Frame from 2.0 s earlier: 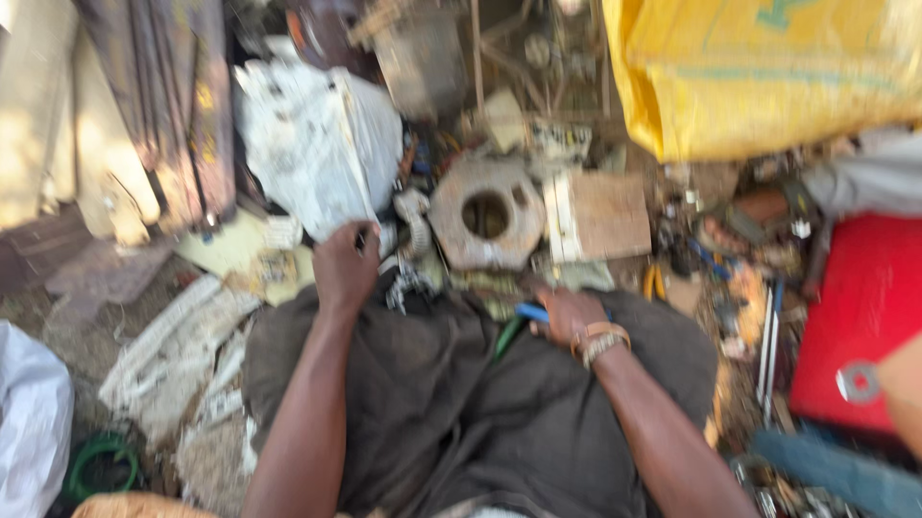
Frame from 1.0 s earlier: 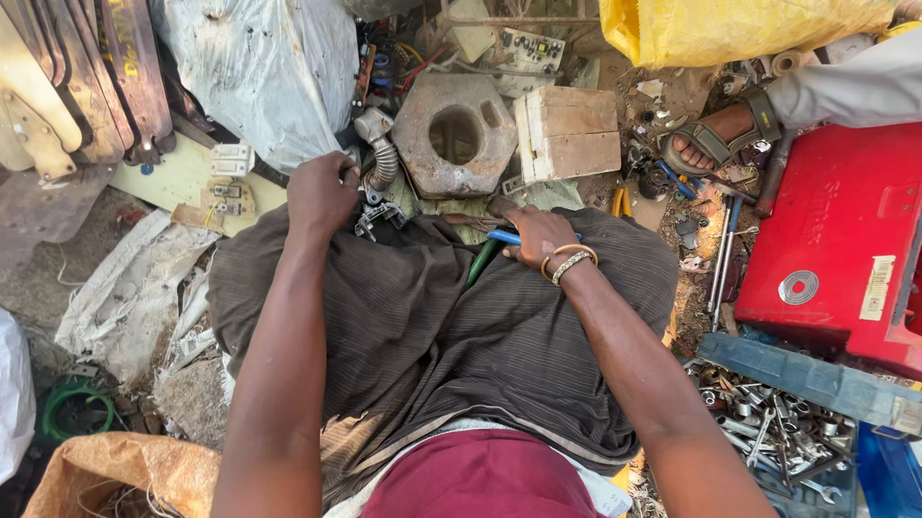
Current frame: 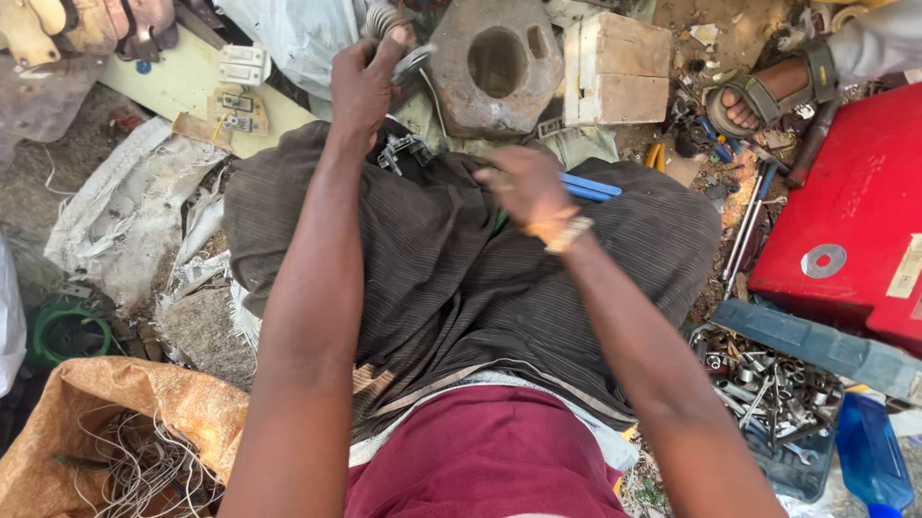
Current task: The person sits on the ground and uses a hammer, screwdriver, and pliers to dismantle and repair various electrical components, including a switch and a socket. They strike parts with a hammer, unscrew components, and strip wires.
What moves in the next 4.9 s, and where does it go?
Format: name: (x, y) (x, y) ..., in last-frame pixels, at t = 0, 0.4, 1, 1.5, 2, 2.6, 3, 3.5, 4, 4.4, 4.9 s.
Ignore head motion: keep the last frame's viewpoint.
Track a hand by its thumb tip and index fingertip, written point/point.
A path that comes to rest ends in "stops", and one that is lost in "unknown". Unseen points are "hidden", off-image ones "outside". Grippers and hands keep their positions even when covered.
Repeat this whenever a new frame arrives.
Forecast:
cast metal motor bracket: (402, 150) (406, 151) (439, 121) (380, 73) (365, 65) (362, 69) (370, 69) (373, 72) (380, 61) (385, 71) (400, 99)
blue-handled snips: (579, 186) (579, 186) (579, 186) (579, 186) (579, 186) (579, 186) (579, 186) (579, 186) (579, 186) (579, 186) (534, 163)
ribbed metal elbow fitting: (386, 26) (405, 71) stops
left hand: (397, 38)/(402, 63) (392, 60)/(392, 58) (424, 61)/(455, 94) (328, 14)/(403, 41) (323, 27)/(383, 33) (328, 26)/(384, 32) (335, 32)/(388, 41) (336, 32)/(390, 39) (351, 24)/(400, 37) (353, 26)/(405, 39) (373, 64)/(409, 78)
right hand: (479, 178)/(485, 157) (426, 153)/(427, 142) (449, 109)/(428, 119) (504, 161)/(483, 170) (478, 221)/(483, 211) (475, 224)/(490, 208) (479, 223)/(491, 208) (479, 220)/(489, 204) (480, 218)/(493, 205) (478, 220)/(494, 206) (549, 186)/(552, 163)

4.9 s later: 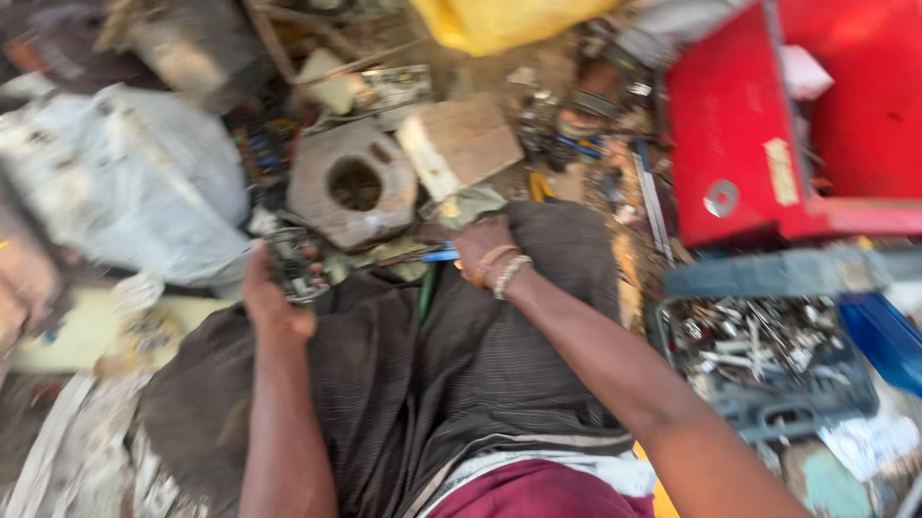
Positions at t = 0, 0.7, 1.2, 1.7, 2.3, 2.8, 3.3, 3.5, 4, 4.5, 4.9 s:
cast metal motor bracket: (292, 263) (254, 235) (230, 260) (318, 274) (314, 309) (307, 299) (298, 304) (294, 301) (285, 295) (291, 303) (301, 286)
green-handled screwdriver with yellow shaft: hidden hidden (574, 276) (643, 173) (425, 325) (413, 321) (417, 330) (394, 348) (366, 331) (353, 331) (346, 291)
left hand: (257, 249)/(294, 243) (201, 230)/(245, 210) (192, 262)/(236, 232) (278, 251)/(307, 246) (269, 282)/(308, 282) (256, 281)/(301, 272) (242, 293)/(285, 267) (242, 295)/(284, 267) (241, 296)/(278, 271) (244, 294)/(281, 270) (259, 283)/(289, 265)
right hand: (457, 265)/(451, 245) (603, 152)/(608, 137) (574, 320)/(573, 320) (654, 221)/(649, 216) (442, 341)/(436, 312) (429, 340)/(427, 314) (425, 348)/(426, 331) (391, 362)/(383, 345) (367, 349)/(367, 336) (382, 354)/(352, 319) (370, 313)/(354, 282)

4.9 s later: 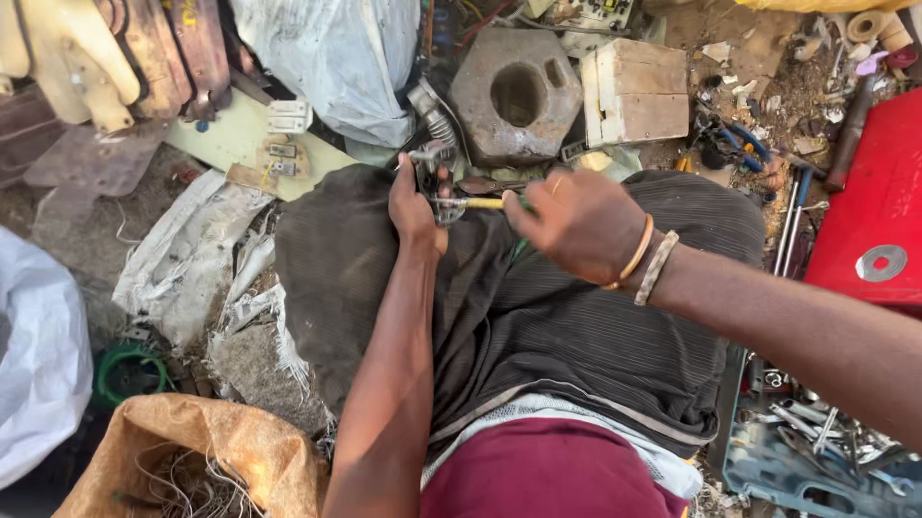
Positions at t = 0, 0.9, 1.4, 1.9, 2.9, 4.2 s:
cast metal motor bracket: (436, 184) (445, 175) (448, 174) (442, 172) (478, 190) (440, 140)
green-handled screwdriver with yellow shaft: (497, 203) (497, 148) (485, 143) (481, 131) (454, 188) (529, 85)
left hand: (403, 166)/(433, 160) (409, 158)/(438, 159) (409, 154)/(437, 153) (407, 153)/(439, 152) (457, 159)/(469, 167) (412, 125)/(435, 124)
right hand: (525, 231)/(520, 196) (447, 171)/(459, 146) (439, 177)/(441, 146) (435, 174)/(436, 144) (455, 204)/(462, 195) (507, 129)/(509, 135)

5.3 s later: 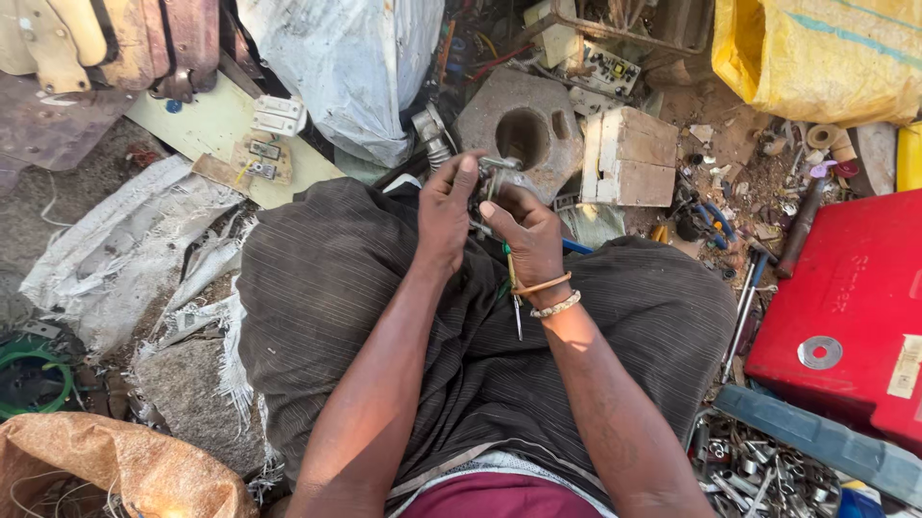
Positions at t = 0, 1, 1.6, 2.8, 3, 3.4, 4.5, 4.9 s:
cast metal motor bracket: (491, 187) hidden (470, 153) (451, 171) (442, 173) (452, 179) (480, 210) (490, 200)
green-handled screwdriver with yellow shaft: (513, 273) (474, 280) (500, 249) (396, 193) stops
hammer with dark green handle: (507, 285) (507, 285) (507, 285) (507, 285) (507, 285) (594, 243) (889, 307) (889, 307)
left hand: (470, 162)/(487, 156) (452, 157)/(466, 159) (450, 161)/(441, 125) (447, 172)/(446, 138) (435, 171)/(436, 145) (464, 190)/(460, 152) (462, 200)/(477, 199) (490, 188)/(493, 180)
right hand: (488, 212)/(494, 186) (363, 207)/(386, 148) (491, 271)/(518, 241) (526, 264)/(525, 238) (512, 287)/(506, 280) (556, 245)/(568, 244) (722, 232)/(718, 227) (654, 249)/(675, 225)

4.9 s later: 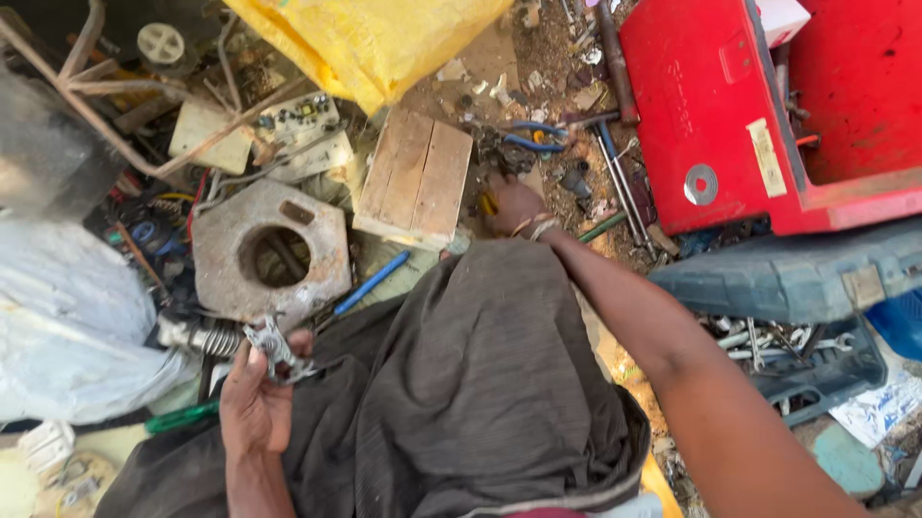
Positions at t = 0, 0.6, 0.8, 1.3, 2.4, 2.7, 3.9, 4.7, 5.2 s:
cast metal motor bracket: (277, 353) (250, 363) (225, 398) (194, 395) (193, 403) (257, 386) (261, 380) (263, 368) (267, 369)
yellow-handled pliers: (488, 199) (672, 267) (424, 369) (358, 381) (346, 358) (347, 356) (525, 199) stops
left hand: (258, 352)/(271, 327) (254, 377)/(256, 332) (183, 405)/(218, 357) (225, 400)/(216, 360) (202, 403)/(198, 364) (190, 373)/(262, 370) (250, 369)/(279, 357) (244, 375)/(269, 370) (243, 375)/(265, 371)
right hand: (491, 221)/(493, 185) (599, 320)/(579, 263) (414, 384)/(389, 364) (329, 429)/(320, 373) (305, 420)/(314, 386) (303, 411)/(298, 378) (270, 402)/(286, 376) (289, 369)/(299, 370) (291, 362)/(301, 360)

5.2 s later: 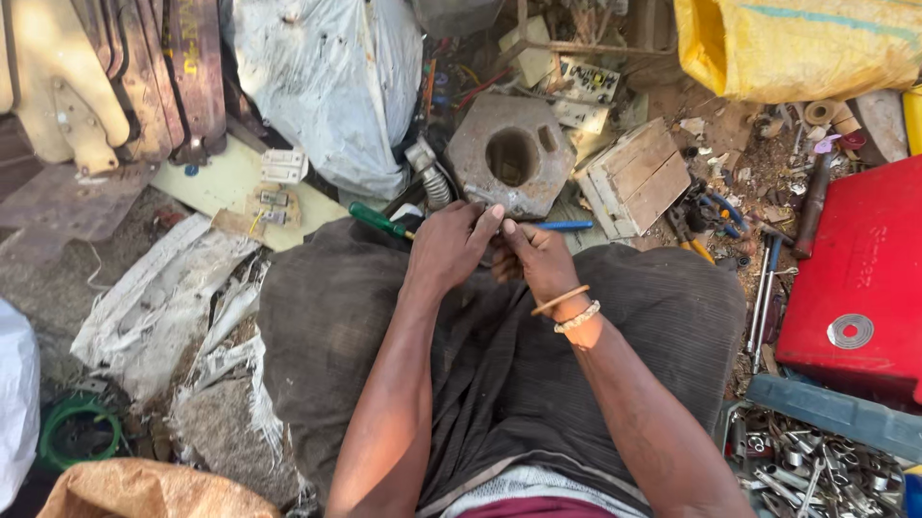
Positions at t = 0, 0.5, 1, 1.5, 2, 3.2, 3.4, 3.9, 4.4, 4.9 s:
cast metal motor bracket: (487, 223) (487, 225) (489, 228) (450, 172) (403, 211) (356, 129) (331, 147) (356, 172) (439, 174) (489, 195)
hammer with dark green handle: hidden hidden hidden hidden hidden hidden (690, 331) (690, 331) (690, 331) (785, 368)
left hand: (497, 211)/(482, 224) (495, 211)/(481, 220) (490, 205)/(471, 225) (464, 197)/(450, 183) (441, 225)/(388, 199) (376, 147)/(343, 117) (358, 139)/(328, 133) (381, 168)/(356, 173) (457, 187)/(446, 151) (480, 212)/(466, 178)
right hand: (504, 232)/(497, 238) (500, 238)/(492, 236) (507, 222)/(485, 233) (463, 260)/(437, 200) (587, 205)/(599, 178) (614, 246)/(622, 221) (772, 292)/(777, 286) (625, 371)/(614, 362) (629, 338)/(632, 318) (704, 345)/(713, 345)

